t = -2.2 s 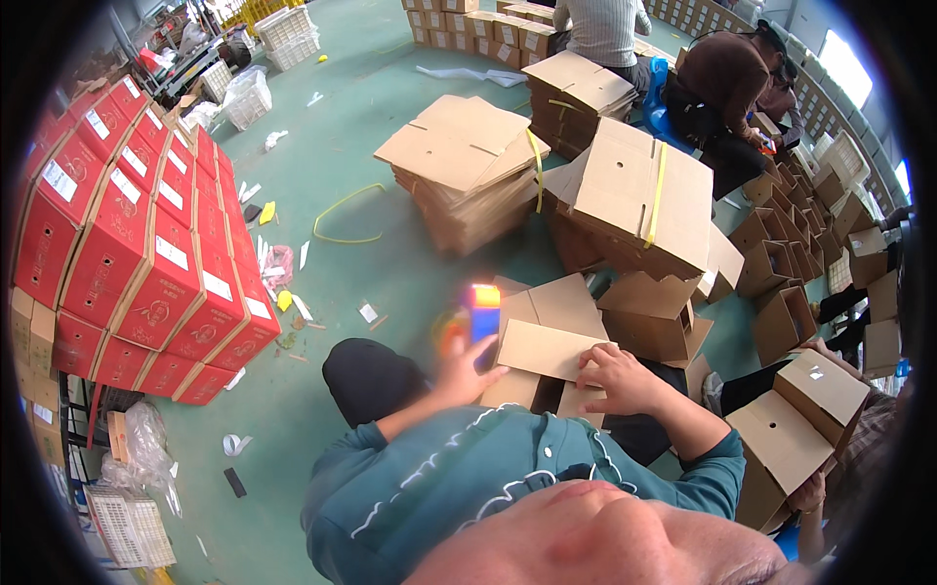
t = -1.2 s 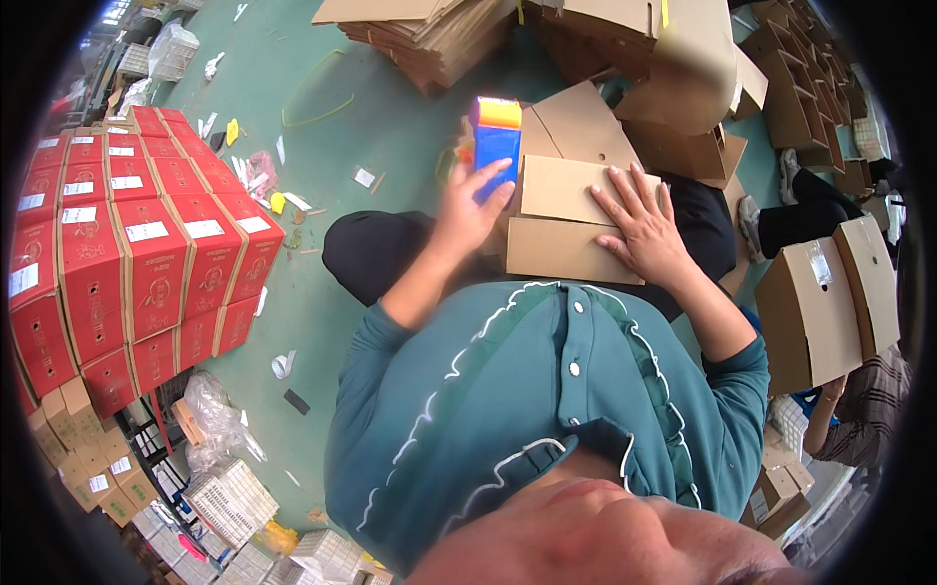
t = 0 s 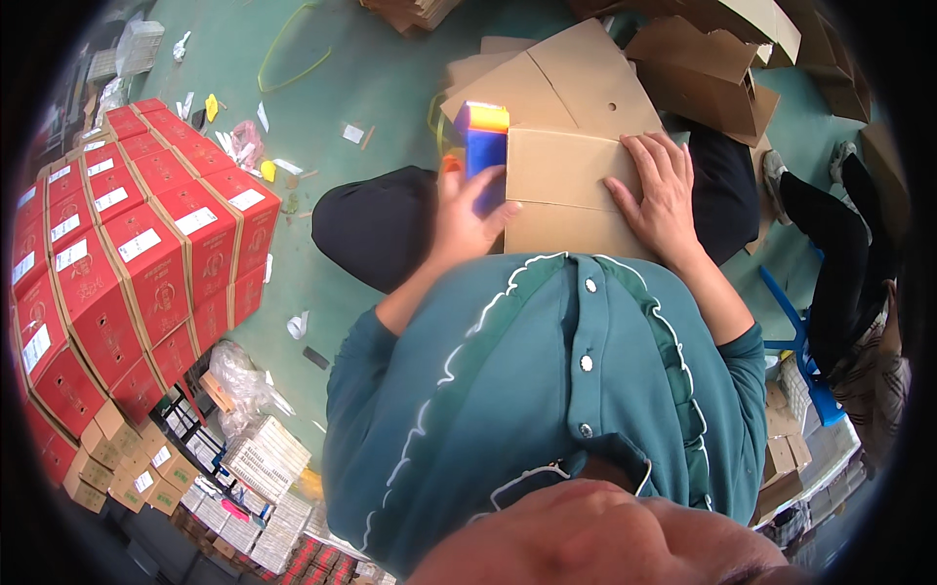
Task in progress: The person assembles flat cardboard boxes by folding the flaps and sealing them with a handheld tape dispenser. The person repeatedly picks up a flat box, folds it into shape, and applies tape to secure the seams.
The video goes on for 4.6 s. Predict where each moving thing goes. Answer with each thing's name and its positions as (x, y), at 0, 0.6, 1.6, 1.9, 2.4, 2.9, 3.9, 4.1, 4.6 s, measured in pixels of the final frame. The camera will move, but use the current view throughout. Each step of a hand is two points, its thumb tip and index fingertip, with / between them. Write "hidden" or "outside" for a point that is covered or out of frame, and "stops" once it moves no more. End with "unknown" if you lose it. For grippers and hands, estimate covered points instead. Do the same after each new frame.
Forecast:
blue and orange tape dispenser: (483, 146) (508, 206) (555, 218) (555, 217) (566, 219) (564, 216) (588, 210) (587, 216) (588, 230)
brown cardboard box: (574, 197) (624, 216) (714, 256) (747, 256) (747, 256) (747, 256) (639, 195) (690, 219) (637, 205)
left hand: (517, 210)/(496, 162) (456, 188)/(475, 164) (527, 200)/(529, 181) (525, 205)/(527, 183) (538, 208)/(541, 180) (529, 212)/(552, 181) (555, 201)/(568, 174) (558, 204)/(570, 177) (565, 215)/(587, 199)
right hand: (614, 178)/(626, 136) (559, 152)/(564, 109) (687, 165)/(655, 151) (618, 183)/(600, 198) (627, 186)/(615, 194) (691, 167)/(677, 170) (620, 157)/(627, 140) (647, 124)/(644, 95) (566, 111)/(547, 113)

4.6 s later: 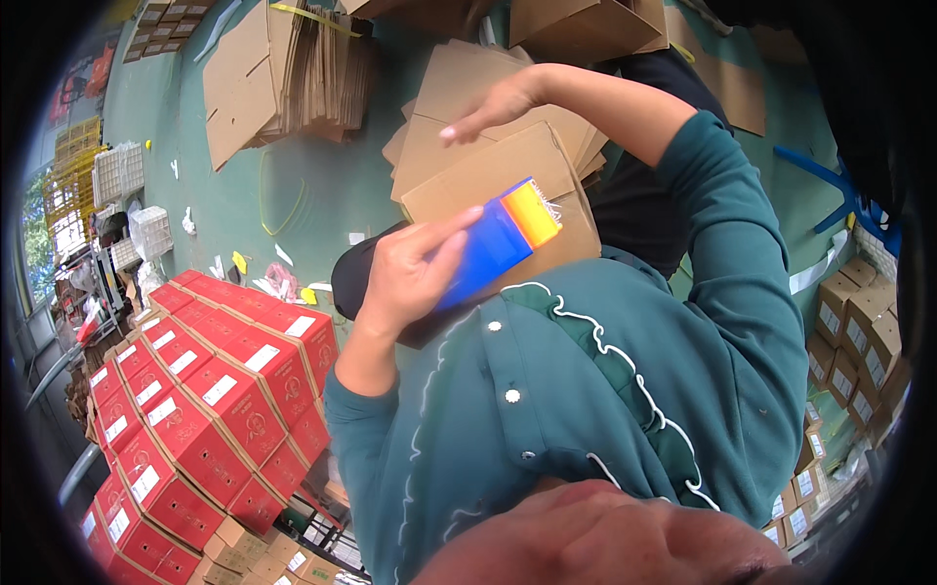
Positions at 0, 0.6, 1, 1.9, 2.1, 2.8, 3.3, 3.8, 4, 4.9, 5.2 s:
blue and orange tape dispenser: (495, 241) (471, 259) (360, 343) (394, 270) (374, 290) (420, 292) (435, 263) (410, 275) (408, 263) (402, 204) (436, 196)
brown cardboard box: (501, 197) (435, 214) (415, 243) (440, 235) (464, 219) (508, 201) (522, 178) (489, 191) (497, 162) outside outside
brown cardboard box: (476, 95) (476, 95) (476, 95) (476, 95) (476, 95) (476, 95) (476, 95) (476, 95) (476, 95) (492, 130) (501, 125)
left hand: (464, 242)/(477, 216) (446, 260)/(455, 232) (337, 355)/(337, 327) (430, 256)/(421, 254) (409, 264)/(399, 227) (462, 270)/(439, 225) (477, 250)/(478, 243) (469, 240)/(468, 231) (474, 238)/(469, 211) (406, 207)/(375, 198) (461, 211)/(452, 193)
right hand: (444, 147)/(451, 151) (411, 240)/(403, 237) (422, 233)/(414, 228) (476, 237)/(409, 213) (452, 212)/(397, 184) (551, 216)/(510, 165) (562, 112)/(537, 124) (550, 134)/(541, 149) (591, 114)/(568, 126) (524, 87)/(531, 59) (502, 84)/(522, 63)

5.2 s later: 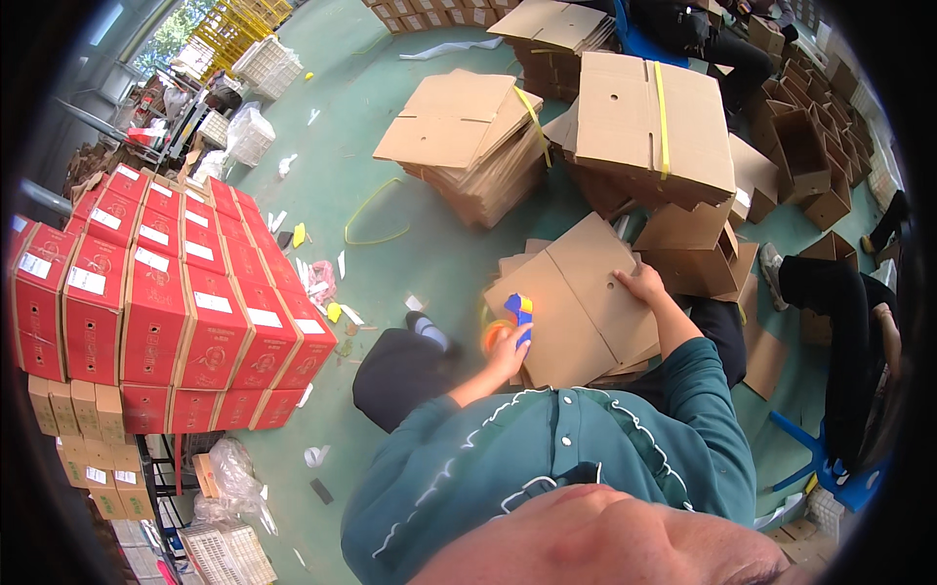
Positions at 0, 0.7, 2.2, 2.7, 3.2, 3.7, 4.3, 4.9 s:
blue and orange tape dispenser: (512, 322) (482, 274) (497, 254) (508, 257) (522, 269) (514, 263) (511, 269) (503, 295)
brown cardboard box: (578, 303) (598, 295) (582, 310) (586, 332) (595, 329) (585, 329) stops
left hand: (522, 345)/(525, 327) (488, 299)/(499, 294) (520, 286)/(509, 258) (554, 321)/(528, 268) (543, 342)/(537, 293) (543, 336)/(530, 280) (551, 344)/(534, 277) (554, 347)/(527, 296)
right hand: (612, 275)/(631, 267) (679, 256)/(694, 239) (610, 300)/(656, 245) (612, 316)/(644, 274) (645, 330)/(626, 310) (625, 327)/(598, 303) (615, 327)/(607, 294) (610, 312)/(636, 265)

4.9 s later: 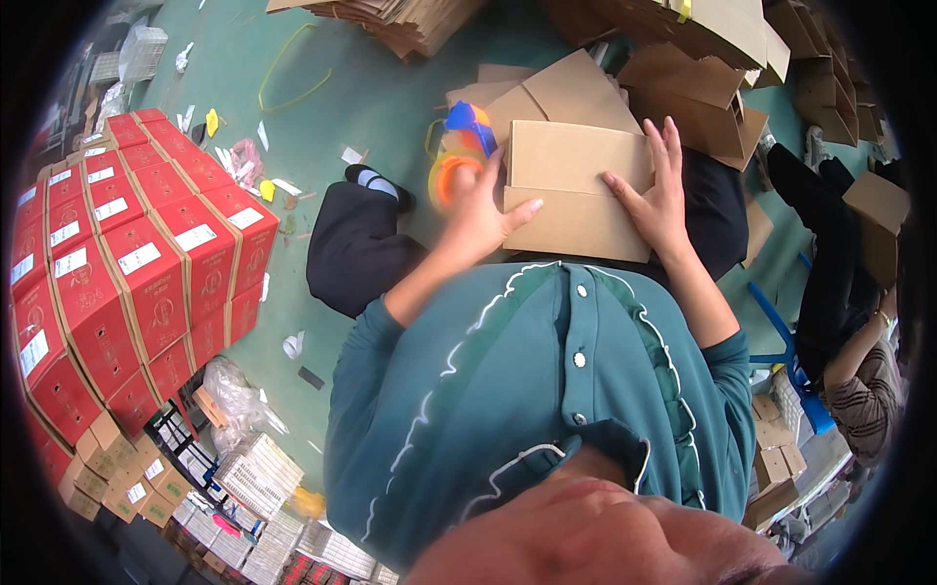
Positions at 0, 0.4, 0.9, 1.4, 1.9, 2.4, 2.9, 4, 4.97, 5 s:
blue and orange tape dispenser: (464, 146) (474, 137) (528, 180) (549, 172) (557, 178) (549, 185) (554, 184) (592, 220) (374, 215) (376, 214)
brown cardboard box: (578, 193) (580, 193) (588, 189) (596, 196) (591, 198) (591, 198) (554, 178) (562, 185) (566, 205) (566, 204)
left hand: (537, 211)/(497, 145) (512, 182)/(483, 145) (468, 154)/(491, 142) (521, 154)/(528, 141) (530, 160)/(536, 140) (533, 165)/(541, 140) (542, 162)/(545, 137) (589, 210)/(590, 190) (352, 210)/(358, 189) (355, 207)/(360, 187)
right hand: (610, 174)/(649, 121) (611, 181)/(638, 133) (600, 152)/(608, 109) (643, 144)/(625, 141) (616, 160)/(607, 163) (669, 152)/(663, 159) (609, 145)/(604, 146) (511, 172)/(474, 144) (520, 181)/(507, 167) (521, 181)/(506, 167)

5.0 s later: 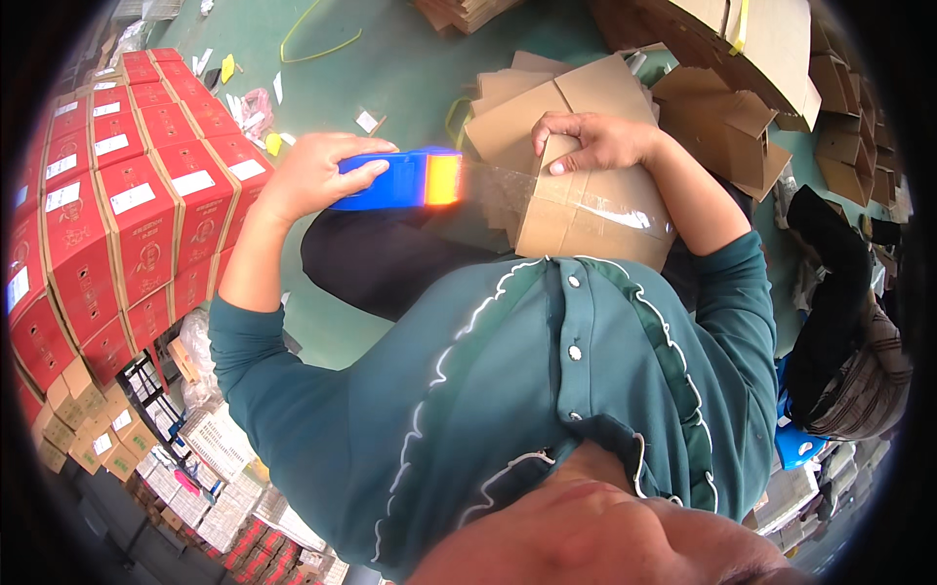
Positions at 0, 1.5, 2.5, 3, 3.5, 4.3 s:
blue and orange tape dispenser: (398, 180) (480, 176) (519, 226) (530, 220) (488, 183) (451, 146)
brown cardboard box: (597, 205) (618, 190) (664, 226) (854, 99) stops
brown cardboard box: (564, 99) (564, 99) (564, 99) (564, 99) (564, 136) (602, 83)
left hand: (378, 169)/(386, 150) (515, 188)/(539, 153) (530, 227)/(536, 178) (529, 213)/(536, 162) (492, 181)/(479, 147) (434, 160)/(440, 145)
right hand: (553, 173)/(539, 156) (659, 194)/(698, 161) (758, 248)/(737, 224) (861, 213)/(854, 194) (636, 125)/(653, 129) (731, 116)/(705, 114)

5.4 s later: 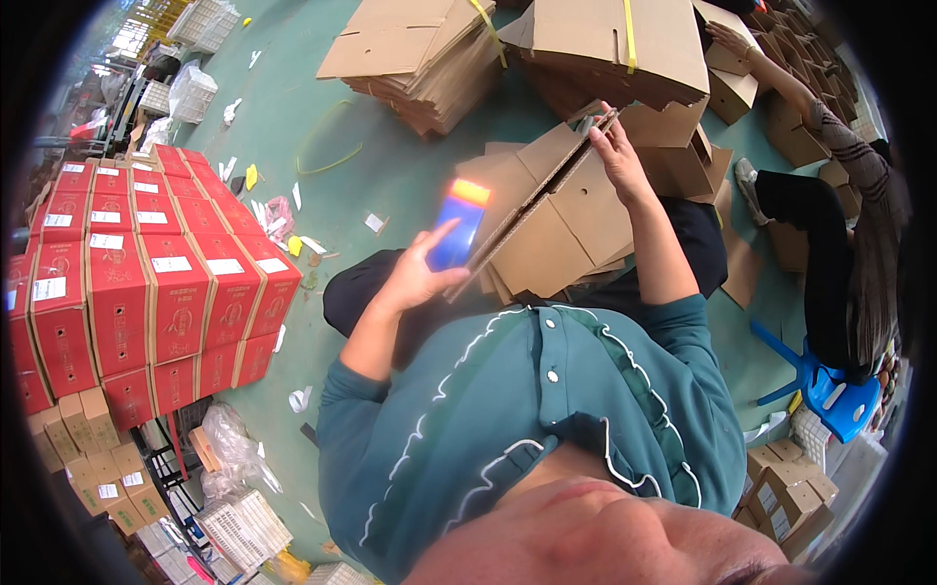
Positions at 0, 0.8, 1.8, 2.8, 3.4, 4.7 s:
blue and orange tape dispenser: (457, 227) (454, 163) (441, 156) (456, 161) (466, 152) (461, 186)
brown cardboard box: (530, 202) (539, 225) (526, 185) (526, 198) (537, 208) (557, 207)
left hand: (468, 275)/(456, 218) (474, 196)/(464, 176) (517, 214)/(463, 158) (497, 213)/(493, 169) (489, 196)/(496, 175) (505, 220)/(483, 187)
right hand: (589, 128)/(601, 104) (572, 207)/(619, 144) (570, 165)/(582, 146) (593, 288)/(575, 226) (571, 234)/(565, 181) (584, 193)/(610, 159)

